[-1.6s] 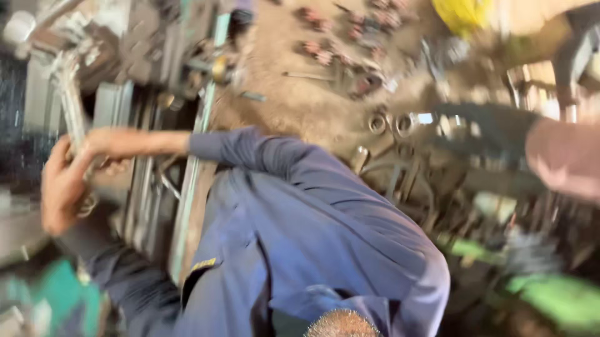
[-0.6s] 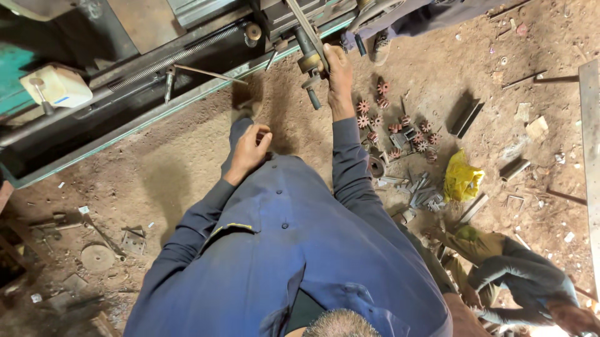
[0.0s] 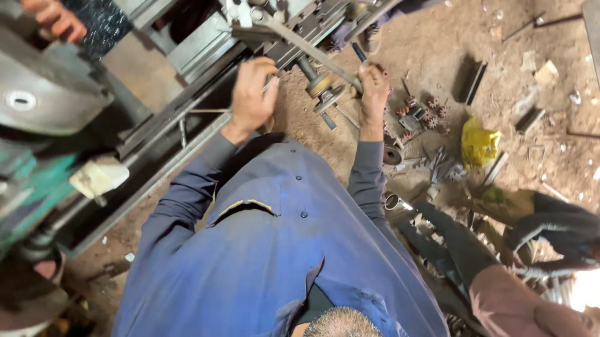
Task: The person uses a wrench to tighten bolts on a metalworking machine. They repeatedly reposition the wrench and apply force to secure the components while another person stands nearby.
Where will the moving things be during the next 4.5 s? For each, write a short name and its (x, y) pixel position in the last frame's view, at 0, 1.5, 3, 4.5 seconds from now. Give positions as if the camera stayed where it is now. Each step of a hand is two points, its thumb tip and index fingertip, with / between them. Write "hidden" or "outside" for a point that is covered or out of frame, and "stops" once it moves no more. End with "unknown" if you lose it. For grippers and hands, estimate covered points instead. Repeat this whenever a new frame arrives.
long steel ring wrench: (309, 50) outside outside outside
left hand: (276, 80)/(274, 73) (245, 18)/(244, 1) (253, 8)/outside (259, 14)/(247, 3)
right hand: (361, 68)/(356, 76) outside outside outside

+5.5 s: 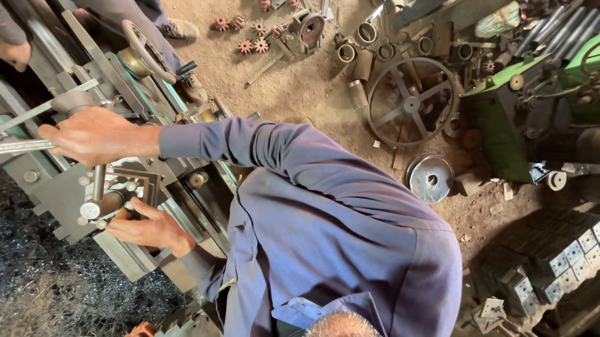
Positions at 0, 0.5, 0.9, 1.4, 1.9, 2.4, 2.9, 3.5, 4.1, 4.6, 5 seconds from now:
long steel ring wrench: (30, 146) (27, 145) outside (11, 148) (18, 146) (12, 138) (27, 137) (32, 138) (18, 140) (14, 147) (16, 144)
left hand: (133, 198)/(124, 207) (131, 191)/(120, 201) (131, 199)/(118, 205) (128, 202)/(118, 209) (126, 200)/(117, 207) (127, 198)/(113, 201) (122, 202)/(110, 203) (129, 199)/(112, 200) (121, 207)/(107, 207) (169, 209)/(171, 214) (365, 194)/(374, 212)
right hand: (47, 160)/(51, 137) (44, 157)/(51, 138) (59, 149)/(61, 131) (47, 158)/(52, 138) (43, 156)/(45, 137) (48, 143)/(52, 126) (45, 144)/(43, 126) (49, 144)/(41, 125) (51, 146)/(52, 128) (33, 157)/(37, 137) (38, 152)/(33, 131)

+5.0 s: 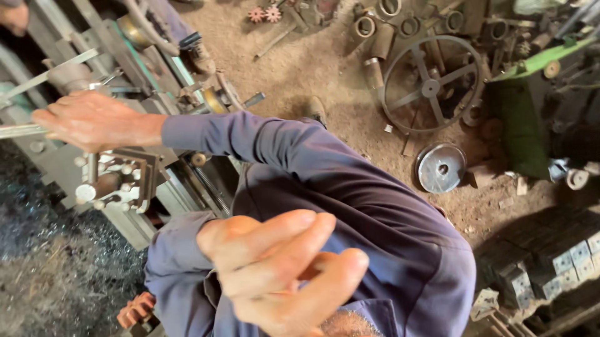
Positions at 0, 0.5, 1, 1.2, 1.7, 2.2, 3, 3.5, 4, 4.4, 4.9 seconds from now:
long steel ring wrench: (22, 131) (18, 125) (57, 116) (55, 109) (55, 134) (182, 224) (201, 209) (156, 232) (148, 253) (142, 258) (136, 260)
left hand: (355, 243)/(361, 268) (458, 137)/(521, 133) (238, 41)/(219, 30) (234, 89)/(218, 85) (275, 141)/(264, 134) (184, 233)/(182, 218) (214, 239)/(225, 238) (166, 285)/(179, 277) (139, 322)/(160, 304) (133, 324)/(143, 309) (124, 314)/(124, 309)
right hand: (44, 139)/(38, 118) (55, 128)/(47, 115) (80, 96)/(62, 85) (77, 88)/(54, 77) (62, 127)/(62, 123) (163, 219)/(149, 211) (158, 161)/(152, 147) (128, 181)/(118, 174) (132, 192)/(131, 188) (130, 193)/(132, 185) (136, 186)/(136, 178)

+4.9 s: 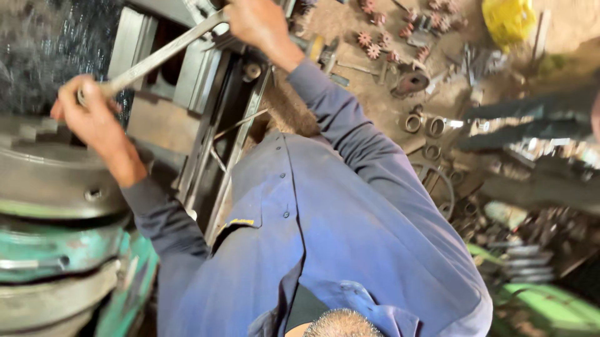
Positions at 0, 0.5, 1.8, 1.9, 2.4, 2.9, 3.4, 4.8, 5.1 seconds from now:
long steel ring wrench: (155, 59) (194, 71) (297, 22) (305, 15) (277, 3) (215, 80) (205, 89) (265, 61) (270, 46)
left hand: (89, 85)/(90, 82) (148, 112)/(151, 120) (343, 110)/(333, 97) (331, 112)/(324, 103) (262, 94)/(256, 86) (191, 9)/(178, 16) (206, 8)/(193, 5) (211, 18)/(199, 7) (208, 18)/(198, 13)
right hand: (228, 9)/(232, 6) (229, 0)/(239, 14) (299, 26)/(290, 28) (303, 17)/(299, 18) (294, 2)/(298, 4) (216, 88)/(216, 84) (206, 90)/(205, 89) (274, 81)/(273, 78) (299, 68)/(295, 53)

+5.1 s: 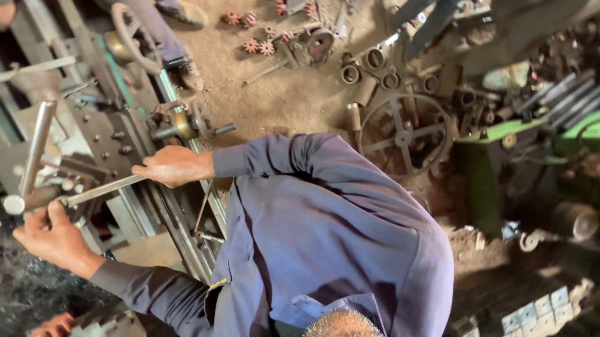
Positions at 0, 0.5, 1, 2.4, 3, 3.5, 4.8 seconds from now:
long steel ring wrench: (122, 183) (112, 162) (94, 173) (104, 251) (95, 260) (106, 246) (104, 231)
left hand: (59, 208)/(49, 211) (53, 213)/(48, 217) (49, 220)/(43, 220) (47, 219)/(41, 215) (42, 215)/(37, 215) (47, 210)/(39, 210) (34, 228)/(31, 228)
right hand: (155, 179)/(142, 173) (136, 138)/(125, 132) (110, 164)/(91, 160) (94, 253)/(95, 252) (89, 259)/(84, 253) (102, 249)/(99, 244) (99, 242)/(103, 235)

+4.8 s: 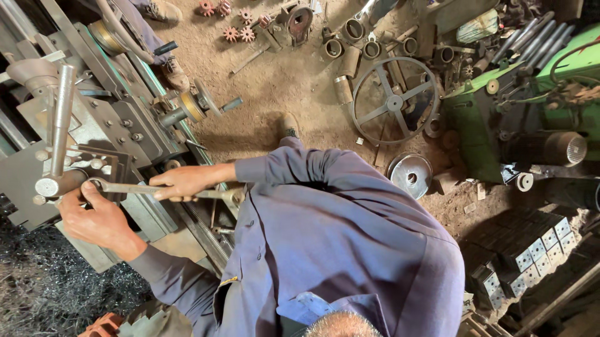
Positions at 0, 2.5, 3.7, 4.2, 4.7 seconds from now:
long steel ring wrench: (157, 190) hidden outside outside outside
left hand: (91, 189)/(87, 192) (62, 232)/(32, 235) (56, 224)/(34, 225) (53, 219)/(34, 222) (48, 218)/(29, 224)

